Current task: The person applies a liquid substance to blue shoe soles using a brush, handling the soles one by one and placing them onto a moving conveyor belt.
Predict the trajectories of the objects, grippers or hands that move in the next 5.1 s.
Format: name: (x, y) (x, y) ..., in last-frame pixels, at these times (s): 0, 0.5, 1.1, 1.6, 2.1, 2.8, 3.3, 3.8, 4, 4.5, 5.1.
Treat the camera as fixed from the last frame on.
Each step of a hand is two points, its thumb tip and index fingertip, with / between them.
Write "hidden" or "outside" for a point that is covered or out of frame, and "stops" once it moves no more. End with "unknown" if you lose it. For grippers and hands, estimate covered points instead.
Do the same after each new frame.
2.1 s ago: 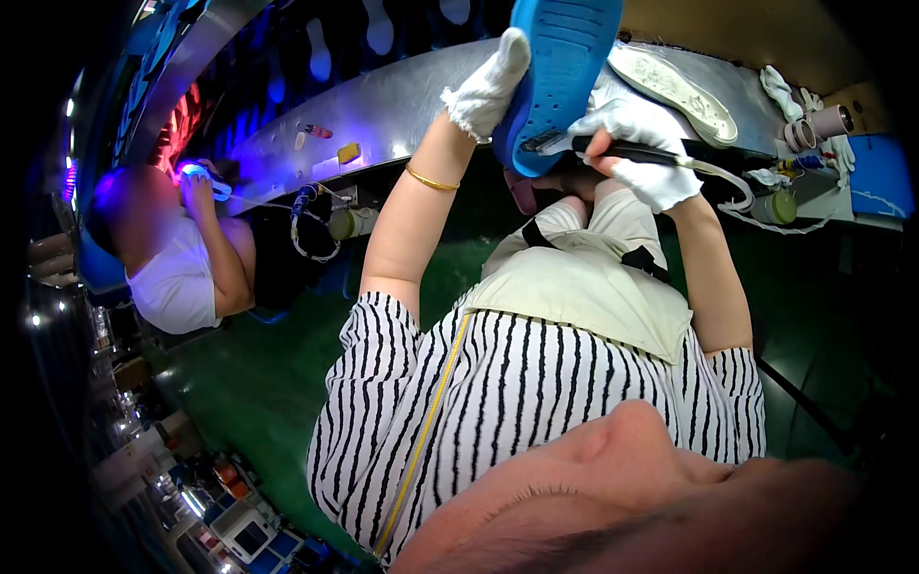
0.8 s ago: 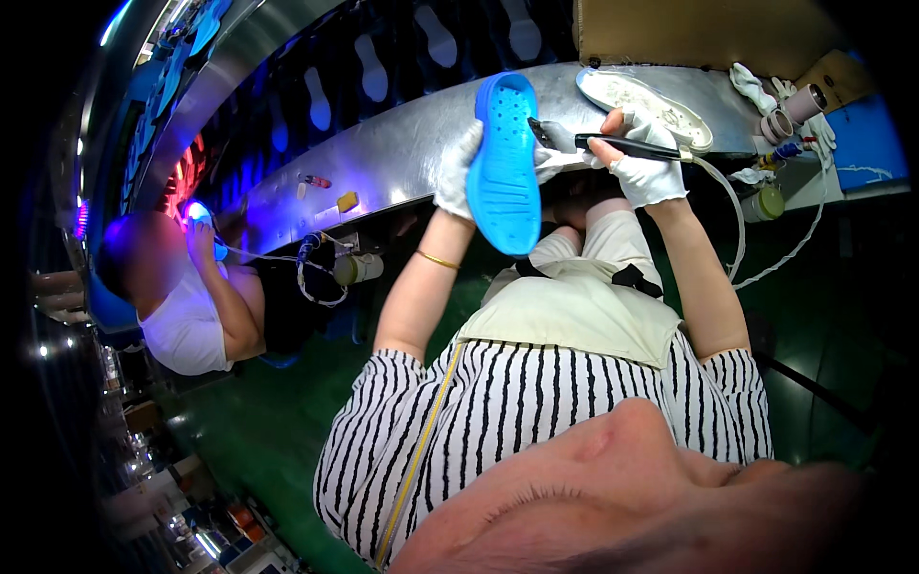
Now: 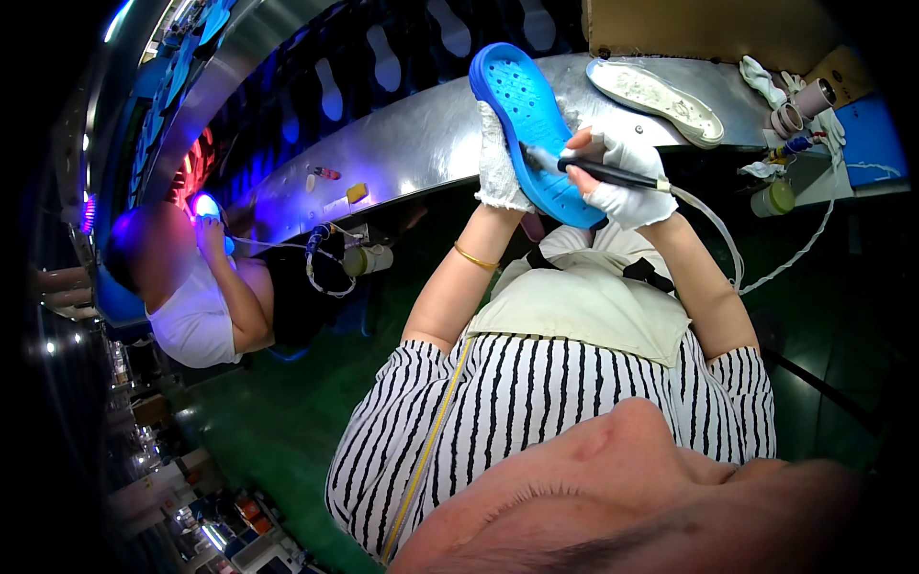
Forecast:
black-handled brush with hose: (589, 169) (614, 130) (575, 172) (586, 160) (582, 149) (637, 133) (613, 144) (656, 58) (614, 89) (686, 110) (691, 116)
blue shoe sole: (534, 136) (527, 104) (503, 71) (508, 66) (544, 64) (572, 112) (554, 87) (568, 99) (550, 91) outside hidden
left hand: (476, 105)/(534, 92) (453, 111)/(533, 83) (434, 98)/(502, 50) (438, 68)/(513, 43) (478, 47)/(535, 54) (549, 67)/(570, 92) (502, 76)/(554, 71) (518, 84)/(583, 81) (492, 74)/(560, 66) outside outside
right hand: (574, 176)/(572, 152) (600, 132)/(603, 120) (561, 181)/(562, 170) (576, 175)/(574, 166) (582, 165)/(576, 157) (621, 153)/(621, 149) (593, 145)/(592, 140) (634, 48)/(636, 48) (595, 93)/(598, 80) (674, 121)/(679, 109) (678, 121)/(686, 111)

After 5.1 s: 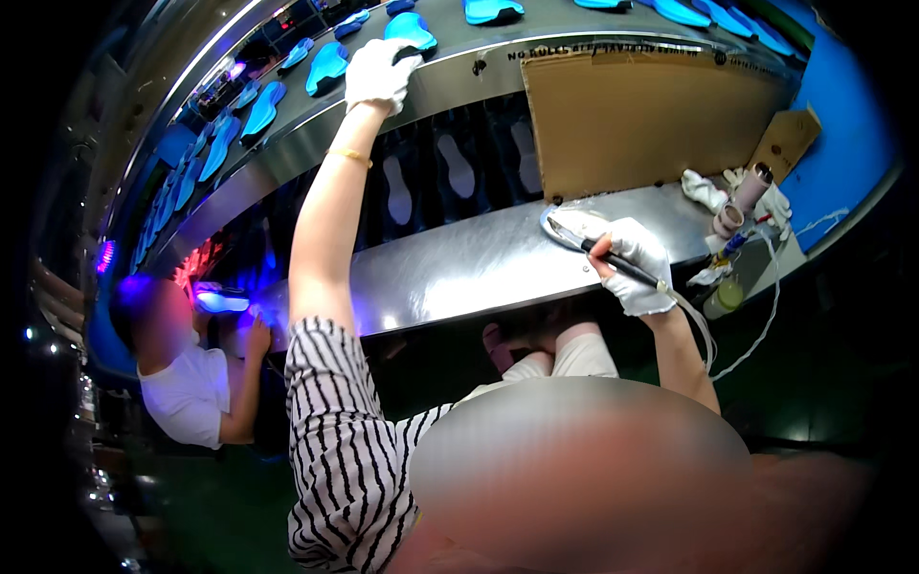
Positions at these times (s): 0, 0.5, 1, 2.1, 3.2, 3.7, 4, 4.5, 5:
black-handled brush with hose: (606, 257) (572, 272) (536, 283) (543, 333) (516, 323) (516, 323) (515, 310) (534, 298) (548, 281)
blue shoe sole: (409, 32) (386, 301) (483, 335) (494, 337) (436, 270) (482, 274) (476, 277) (457, 260) (478, 306)
left hand: (416, 58)/(409, 49) (293, 200)/(321, 250) (419, 283)/(479, 269) (443, 309)/(503, 299) (379, 290)/(465, 244) (469, 240)/(500, 254) (471, 231)/(498, 245) (435, 219)/(474, 227) (451, 292)/(492, 278)
right hand: (597, 263)/(600, 255) (559, 276)/(563, 264) (524, 288)/(530, 275) (533, 339)/(537, 330) (513, 337)/(515, 331) (516, 335)/(512, 333) (514, 325)/(511, 322) (532, 308)/(528, 303) (534, 284)/(542, 271)

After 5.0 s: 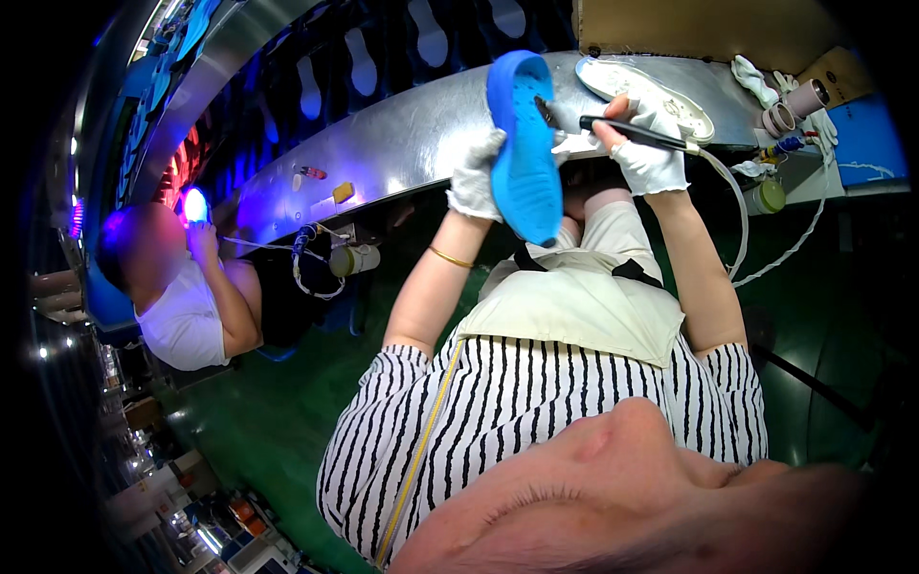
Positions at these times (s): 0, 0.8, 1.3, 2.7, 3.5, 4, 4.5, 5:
black-handled brush with hose: (612, 128) (571, 182) (622, 157) (599, 149) (625, 146) (597, 173) (605, 129) (631, 57)
blue shoe sole: (524, 148) (523, 132) (544, 110) (537, 72) (582, 113) (547, 83) (541, 101) (561, 103)
left hand: (490, 130)/(539, 118) (464, 99)/(525, 86) (463, 121)/(552, 96) (465, 54)/(533, 51) (559, 72)/(578, 98) (492, 80)/(551, 75) (484, 105)/(531, 93) (511, 94)/(575, 94)
right hand: (595, 129)/(606, 115) (563, 188)/(564, 172) (607, 164)/(610, 152) (587, 161)/(594, 148) (613, 161)/(613, 157) (580, 176)/(581, 166) (582, 131)/(583, 124) (606, 48)/(611, 47)

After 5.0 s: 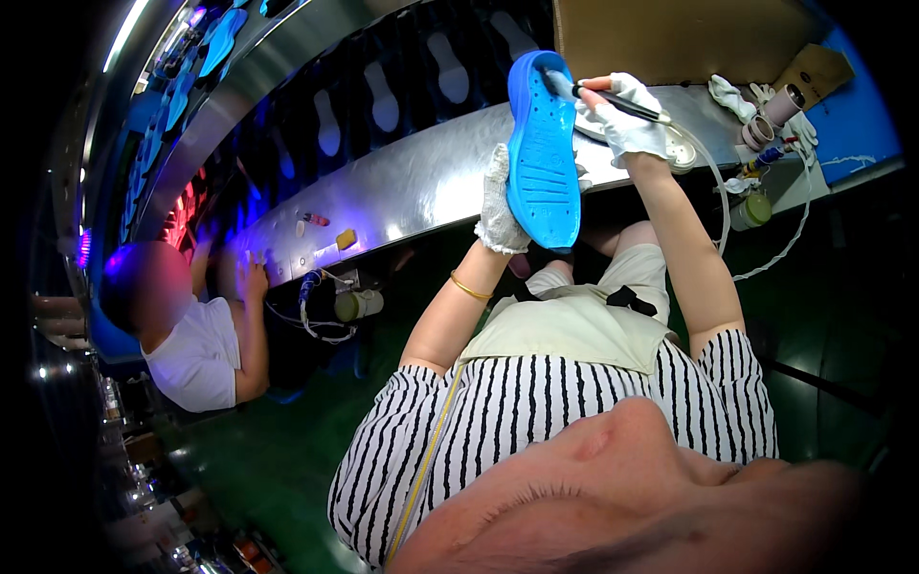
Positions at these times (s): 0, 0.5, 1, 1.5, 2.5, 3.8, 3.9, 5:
black-handled brush with hose: (603, 98) (598, 165) (681, 132) (645, 151) (568, 165) (578, 217) (574, 215) (564, 202)
blue shoe sole: (543, 149) (515, 113) outside outside hidden hidden hidden hidden
blue shoe sole: hidden hidden outside outside (516, 229) (510, 188) (504, 184) (520, 144)
left hand: (495, 146)/(554, 140) (470, 104)/(513, 97) outside outside (446, 178)/(518, 152) (448, 187)/(537, 160) (445, 185)/(533, 155) (484, 137)/(528, 125)
right hand: (579, 92)/(584, 91) (598, 165)/(584, 159) (666, 140)/(677, 131) (632, 157)/(643, 150) (552, 169)/(563, 156) (567, 231)/(573, 219) (564, 230)/(570, 217) (565, 222)/(561, 218)

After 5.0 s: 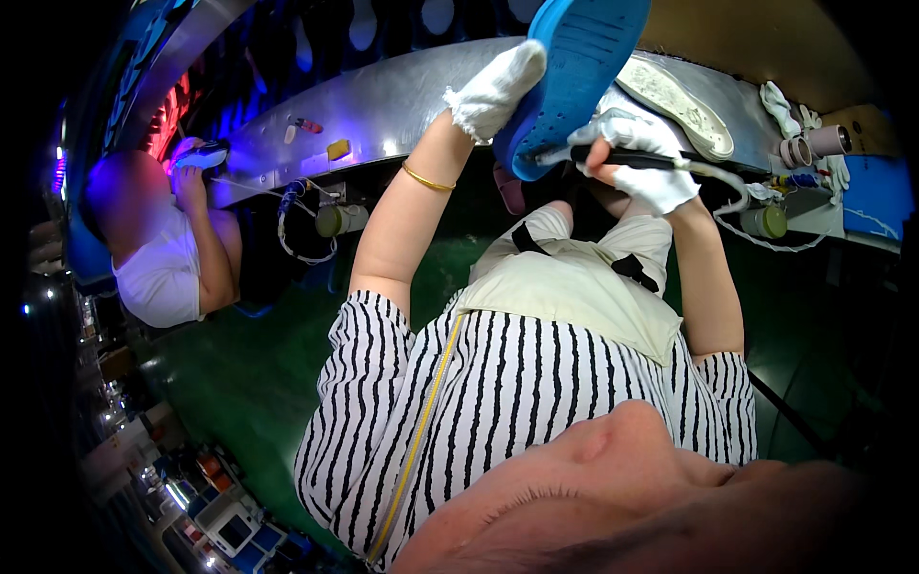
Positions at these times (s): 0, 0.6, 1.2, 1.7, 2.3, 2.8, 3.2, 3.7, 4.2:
black-handled brush with hose: (603, 155) (613, 144) (639, 115) (591, 146) (572, 169) (590, 165) (585, 177) (605, 168) (600, 156)
blue shoe sole: (570, 79) (556, 98) (475, 83) (552, 139) (524, 103) (543, 67) (521, 57) (529, 53) (554, 52)
left hand: (537, 60)/(580, 62) (584, 46)/(581, 69) (429, 28)/(502, 32) (514, 103)/(564, 101) (474, 75)/(536, 64) (459, 79)/(545, 52) (444, 77)/(523, 37) (451, 50)/(537, 28) (472, 28)/(549, 33)
right hand: (599, 176)/(597, 171) (610, 163)/(604, 155) (626, 118)/(639, 106) (579, 143)/(590, 123) (568, 167)/(568, 146) (579, 171)/(584, 155) (572, 185)/(575, 167) (588, 181)/(591, 168) (590, 166)/(591, 158)

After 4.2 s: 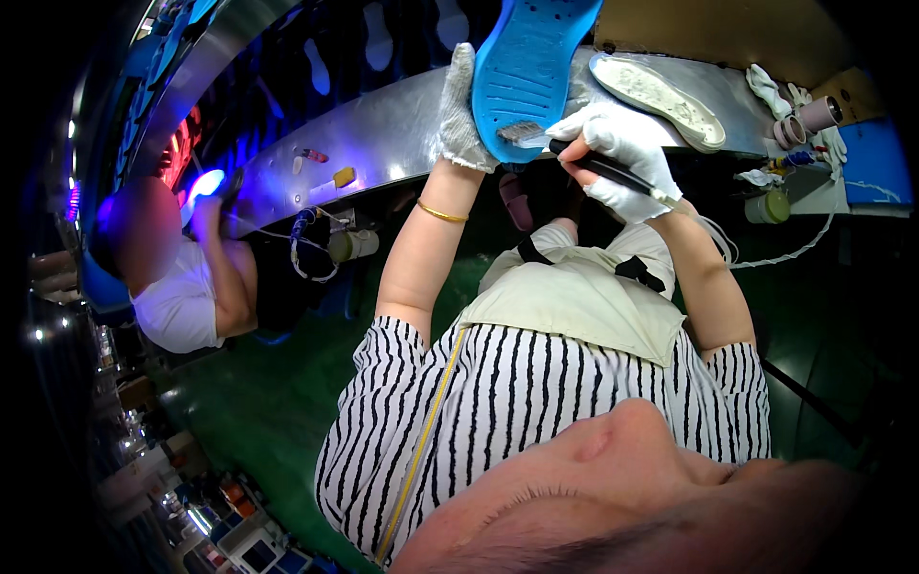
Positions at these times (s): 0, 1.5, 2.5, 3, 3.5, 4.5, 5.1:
black-handled brush with hose: (583, 158) (581, 179) (627, 89) (622, 78) (704, 105) (654, 109) (612, 101)
blue shoe sole: (531, 65) (543, 70) (552, 87) (549, 64) hidden hidden hidden
blue shoe sole: hidden hidden hidden hidden hidden (370, 47) (545, 156)
left hand: (451, 51)/(524, 47) (478, 62)/(545, 59) (502, 83)/(557, 78) (494, 48)/(545, 49) unknown
right hand: (576, 169)/(575, 161) (566, 184)/(572, 167) (597, 83)/(604, 78) (615, 92)/(613, 80) (686, 108)/(700, 102) (633, 108)/(638, 102) (593, 103)/(603, 92)

